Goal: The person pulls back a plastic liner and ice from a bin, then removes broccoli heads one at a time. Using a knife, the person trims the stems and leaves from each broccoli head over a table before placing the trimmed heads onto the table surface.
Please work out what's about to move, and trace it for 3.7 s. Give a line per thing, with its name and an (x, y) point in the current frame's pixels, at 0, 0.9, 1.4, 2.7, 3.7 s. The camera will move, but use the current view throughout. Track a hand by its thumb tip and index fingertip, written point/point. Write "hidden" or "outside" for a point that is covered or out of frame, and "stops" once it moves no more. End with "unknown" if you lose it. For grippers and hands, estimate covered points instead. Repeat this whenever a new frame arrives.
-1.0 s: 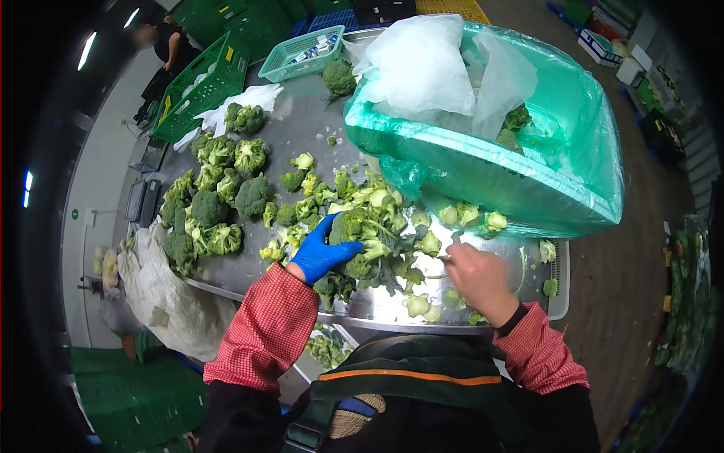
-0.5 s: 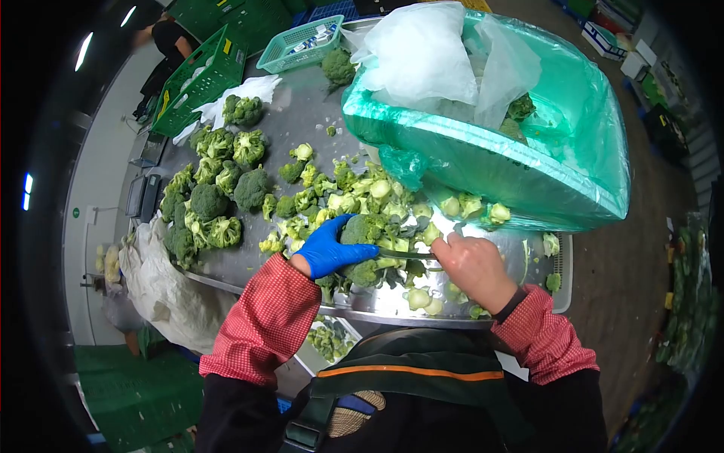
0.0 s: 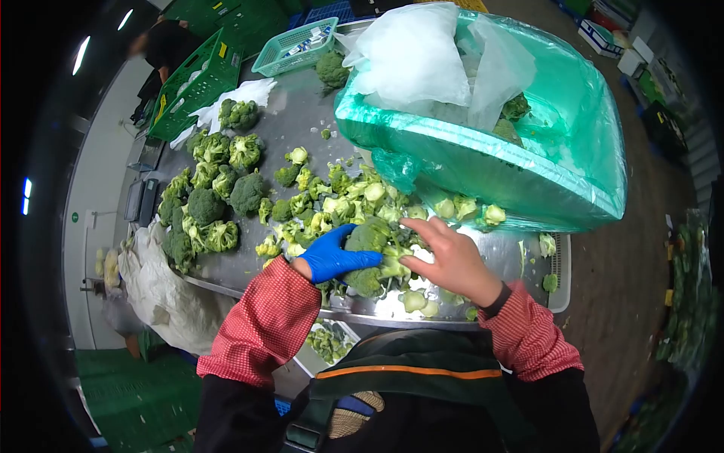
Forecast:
broccoli head with leafy stem: (374, 254) (371, 235) (356, 237) (355, 231) (371, 223)
metal-bladed knife: (407, 240) (411, 202) (408, 242) (405, 234) (426, 244)
left hand: (379, 258)/(364, 232) (380, 262)/(347, 207) (354, 265)/(335, 211) (330, 217)/(346, 214) (366, 217)/(364, 194)
right hand: (408, 257)/(412, 227) (410, 231)/(406, 230) (451, 242)/(451, 240) (425, 247)/(435, 242) (447, 252)/(465, 245)

